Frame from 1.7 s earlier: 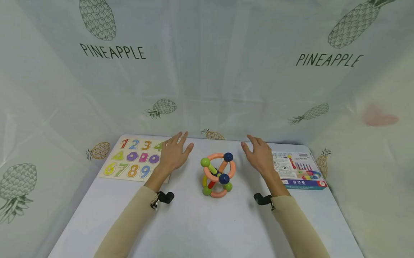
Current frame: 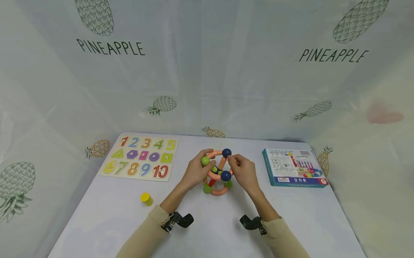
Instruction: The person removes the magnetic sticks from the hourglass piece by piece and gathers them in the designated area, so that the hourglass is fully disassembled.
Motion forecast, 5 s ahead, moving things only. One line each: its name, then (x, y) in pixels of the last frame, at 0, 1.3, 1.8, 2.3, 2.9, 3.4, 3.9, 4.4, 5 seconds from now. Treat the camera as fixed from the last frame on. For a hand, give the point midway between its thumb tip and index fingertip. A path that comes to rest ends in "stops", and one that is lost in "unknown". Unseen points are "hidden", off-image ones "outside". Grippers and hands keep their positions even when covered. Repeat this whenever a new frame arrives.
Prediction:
curved pink magnetic stick: (213, 176) (206, 179) stops
right hand: (229, 160) (238, 162) (239, 162) (232, 154) (222, 160) stops

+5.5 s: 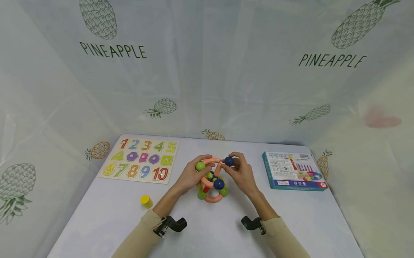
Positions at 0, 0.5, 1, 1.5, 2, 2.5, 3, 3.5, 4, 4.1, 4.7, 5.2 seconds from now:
dark blue magnetic ball: (229, 161) (240, 162) (241, 183) (241, 188) stops
straight pink magnetic stick: (218, 169) (218, 169) (218, 169) (219, 170) (219, 170) (219, 169) (218, 170) (218, 170) (218, 169) (218, 169) (220, 171) (237, 180)
right hand: (227, 163) (238, 164) (241, 185) (242, 191) (242, 191) (242, 191) (241, 184) (220, 173) (217, 172) (217, 172) (219, 174) (235, 184)

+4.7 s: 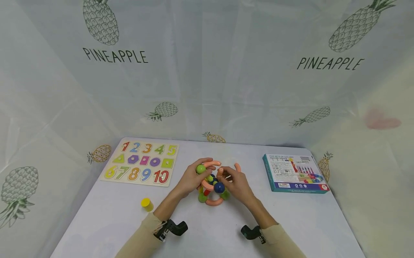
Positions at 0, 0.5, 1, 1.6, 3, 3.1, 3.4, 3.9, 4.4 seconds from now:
straight pink magnetic stick: (220, 173) (237, 182) (244, 211) (242, 216) stops
right hand: (219, 176) (236, 186) (245, 213) (242, 215) (242, 215) (242, 215) (244, 210) (229, 165) (212, 165)

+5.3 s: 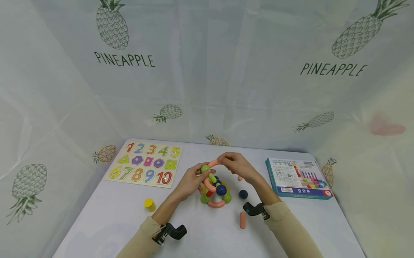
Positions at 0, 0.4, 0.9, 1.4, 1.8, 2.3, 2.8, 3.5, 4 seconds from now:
curved pink magnetic stick: (214, 163) (214, 164) (214, 167) (216, 165) (233, 161) (247, 169) (245, 172) stops
right hand: (219, 162) (217, 166) (214, 170) (214, 167) (232, 160) (248, 168) (247, 172) (248, 173) (240, 164)

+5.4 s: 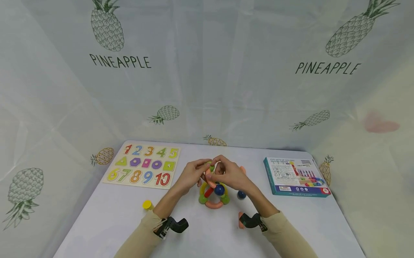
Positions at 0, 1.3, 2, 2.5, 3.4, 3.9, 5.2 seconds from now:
curved pink magnetic stick: (210, 182) (217, 176) (219, 176) (220, 175) (221, 167) (230, 163) (248, 172)
right hand: (210, 174) (215, 169) (216, 169) (215, 167) (219, 163) (229, 157) (250, 168)

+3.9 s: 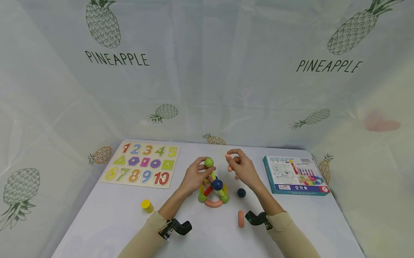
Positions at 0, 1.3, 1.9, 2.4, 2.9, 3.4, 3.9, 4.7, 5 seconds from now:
curved pink magnetic stick: (230, 163) (247, 171) stops
left hand: (213, 166) (211, 167) (212, 170) (212, 175) (215, 179) (219, 183) (221, 182) (214, 176) (215, 176)
right hand: (229, 157) (249, 167) (249, 168) (246, 166) (234, 166) (221, 163) (211, 163) (214, 161) (215, 161)

